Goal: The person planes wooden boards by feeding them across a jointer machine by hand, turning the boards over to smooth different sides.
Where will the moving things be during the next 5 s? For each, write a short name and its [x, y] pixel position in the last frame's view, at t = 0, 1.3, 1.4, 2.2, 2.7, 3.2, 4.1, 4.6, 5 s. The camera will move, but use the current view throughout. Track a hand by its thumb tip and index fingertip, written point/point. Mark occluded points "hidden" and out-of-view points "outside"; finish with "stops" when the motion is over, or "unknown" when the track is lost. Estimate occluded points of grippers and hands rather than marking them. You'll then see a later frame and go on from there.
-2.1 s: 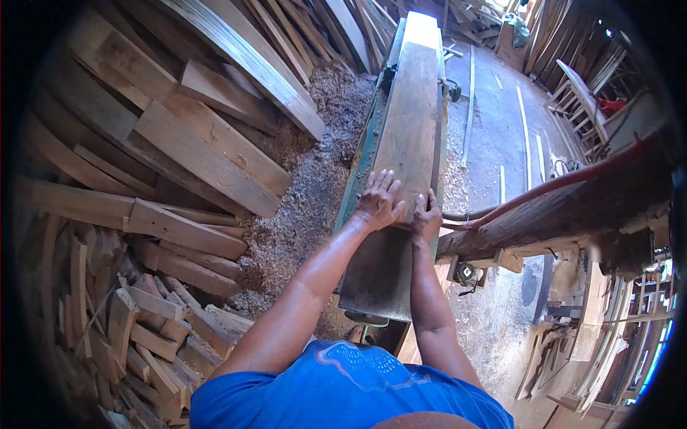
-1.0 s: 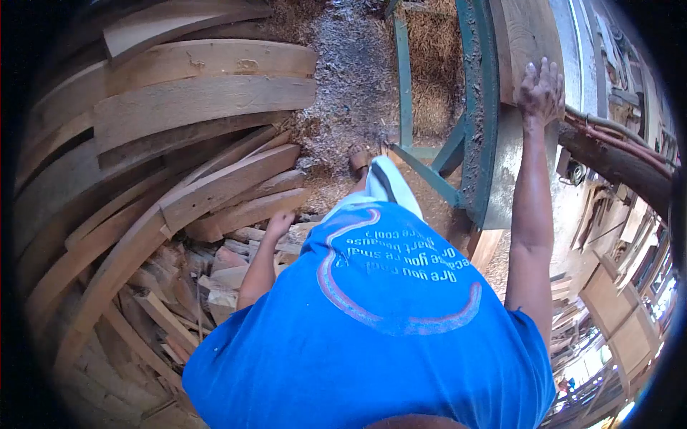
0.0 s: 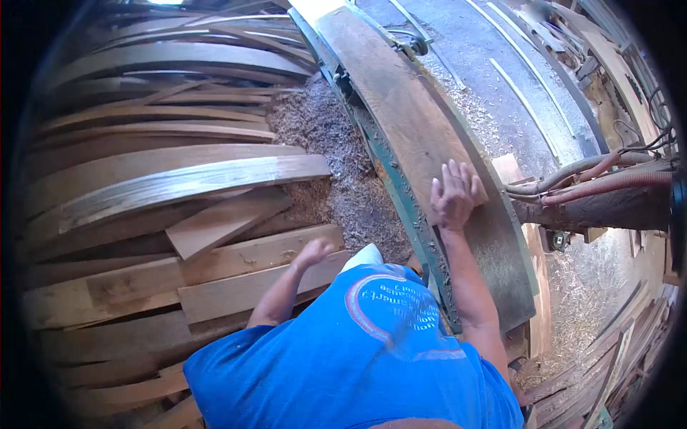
wide wooden board: [392, 91] [339, 29] [339, 29] [335, 23] [320, 6] [294, 13] [279, 57] [317, 66] [329, 72]
left hand: [333, 248]/[329, 246] [316, 202]/[316, 204] [314, 210]/[313, 211] [314, 200]/[314, 203] [316, 120]/[318, 122] [291, 53]/[298, 59] [291, 132]/[280, 118] [383, 174]/[361, 116] [337, 192]/[343, 155]
right hand: [437, 181]/[447, 166] [360, 52]/[369, 43] [359, 50]/[368, 41] [353, 40]/[362, 31] [341, 27]/[354, 19] [300, 49]/[311, 37] [329, 116]/[332, 126] [404, 149]/[396, 141] [391, 151]/[384, 142]

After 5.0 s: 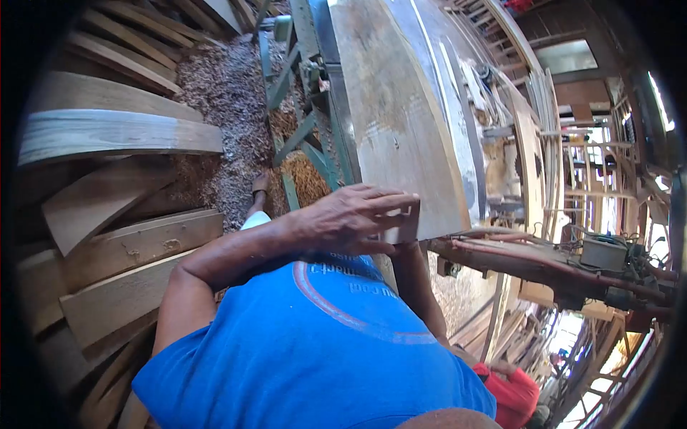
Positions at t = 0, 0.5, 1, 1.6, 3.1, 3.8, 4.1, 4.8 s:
wide wooden board: [392, 102] [392, 104] [387, 94] [367, 156] [407, 262] [408, 249] [404, 243] [403, 261]
left hand: [388, 250]/[408, 218] [363, 207]/[376, 180] [354, 190]/[363, 167] [338, 58]/[339, 63] [406, 260]/[403, 256] [418, 204]/[410, 174] [412, 188]/[403, 155] [399, 186]/[397, 157]
right hand: [407, 206]/[387, 186] [403, 201]/[373, 203] [412, 208]/[374, 206] [414, 252]/[415, 243] [435, 371]/[431, 370] [437, 344]/[440, 339] [435, 337]/[435, 332] [429, 337]/[421, 335]

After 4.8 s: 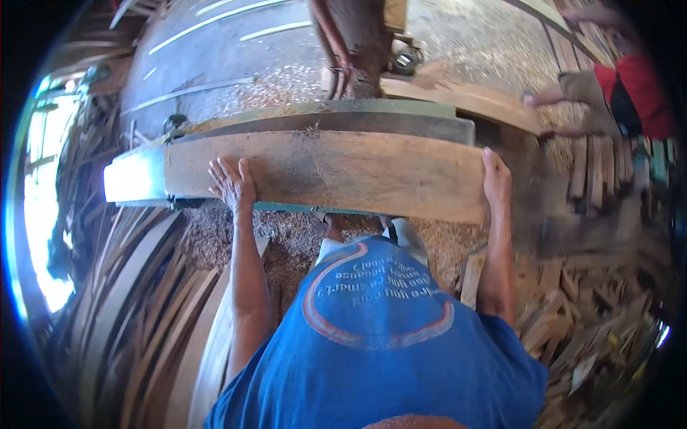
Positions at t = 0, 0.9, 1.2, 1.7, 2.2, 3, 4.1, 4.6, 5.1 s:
wide wooden board: [327, 172] [303, 159] [303, 159] [296, 158] [294, 156] [250, 170] [232, 169] [200, 170] [185, 182]
left hand: [245, 159]/[219, 157] [278, 126]/[264, 124] [279, 129]/[265, 126] [257, 146]/[225, 146] unknown
right hand: [486, 152]/[486, 152] [489, 133]/[489, 124] [487, 135]/[486, 128] [480, 131]/[476, 124] [459, 129]/[457, 121] [426, 125]/[425, 118] [355, 124]/[357, 121] [281, 133]/[287, 127] [263, 182]/[252, 166]

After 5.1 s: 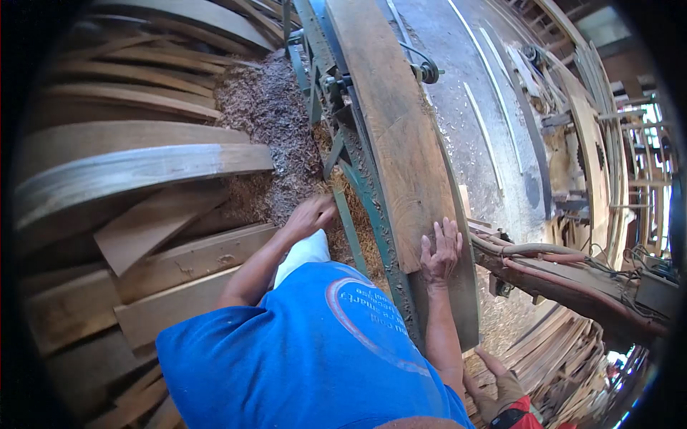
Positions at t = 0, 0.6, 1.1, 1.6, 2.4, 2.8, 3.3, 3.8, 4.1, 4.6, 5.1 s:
wide wooden board: [395, 123] [388, 100] [377, 69] [367, 46] [364, 39] [360, 32] [356, 25] [353, 18] [350, 14] [347, 11] outside
left hand: [334, 212]/[333, 201] [299, 237]/[296, 236] [352, 147]/[347, 155] [354, 144]/[349, 155] [354, 141]/[354, 154] [356, 138]/[353, 153] [355, 145]/[351, 157] stops
right hand: [426, 238]/[437, 224] [419, 219]/[433, 202] [403, 165]/[417, 150] [390, 121]/[405, 107] [381, 97]/[398, 85] [376, 84]/[394, 73] [370, 68]/[387, 58] [365, 57]/[383, 47] [364, 52]/[381, 42] [360, 44]/[377, 36] [359, 40]/[375, 31]

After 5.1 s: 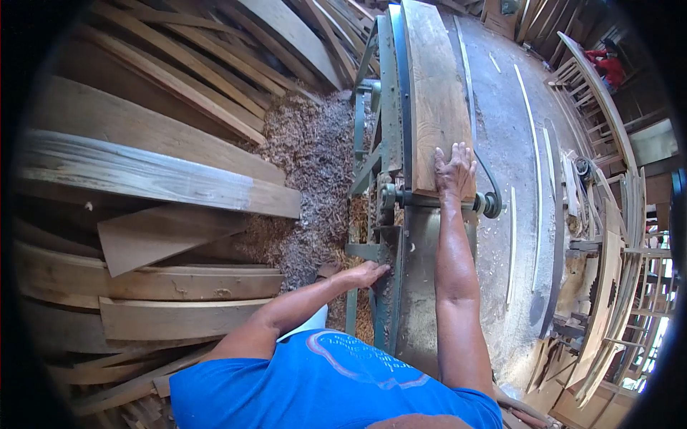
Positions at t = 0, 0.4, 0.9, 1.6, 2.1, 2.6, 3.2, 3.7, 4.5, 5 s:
wide wooden board: [437, 88] [423, 71] [408, 55] [346, 158] [401, 311] [423, 321] [417, 425] [445, 368] [455, 310] [450, 332]
left hand: [390, 265]/[382, 278] [368, 223]/[362, 235] [338, 96]/[340, 99] [269, 286]/[273, 274] outside/[419, 428] outside outside [395, 422]/[431, 384] [413, 382]/[422, 338] [363, 383]/[388, 363]
right hand: [439, 150]/[458, 143] [401, 117]/[426, 114] [349, 107]/[373, 97] [302, 285]/[348, 265] [397, 378]/[402, 342] [405, 395]/[408, 360] outside/[416, 403] [434, 428]/[436, 380] [434, 409]/[476, 386] [403, 420]/[437, 408]

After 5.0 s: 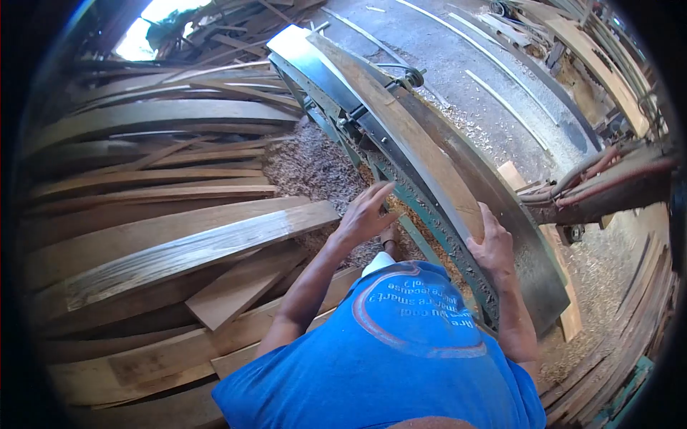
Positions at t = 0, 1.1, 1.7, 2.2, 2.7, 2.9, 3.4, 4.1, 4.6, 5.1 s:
wide wooden board: [403, 129] [478, 221] [432, 163] [395, 139] [369, 124] [358, 116] [335, 97] [312, 75] [309, 70] [300, 59]
left hand: [397, 218]/[393, 183] [508, 286]/[525, 276] [445, 203]/[462, 173] [359, 319]/[350, 315] [353, 265]/[352, 264] [358, 276]/[356, 274] [352, 292]/[349, 291] [346, 298]/[344, 299] [342, 265]/[340, 265] [338, 274]/[336, 276]
right hand: [471, 238]/[484, 202] [541, 357]/[557, 331] [504, 285]/[520, 248] [477, 245]/[490, 210] [448, 213]/[460, 179] [436, 199]/[448, 165] [399, 154]/[410, 125] [359, 107]/[370, 89] [345, 91]/[355, 77] [331, 78]/[340, 65]

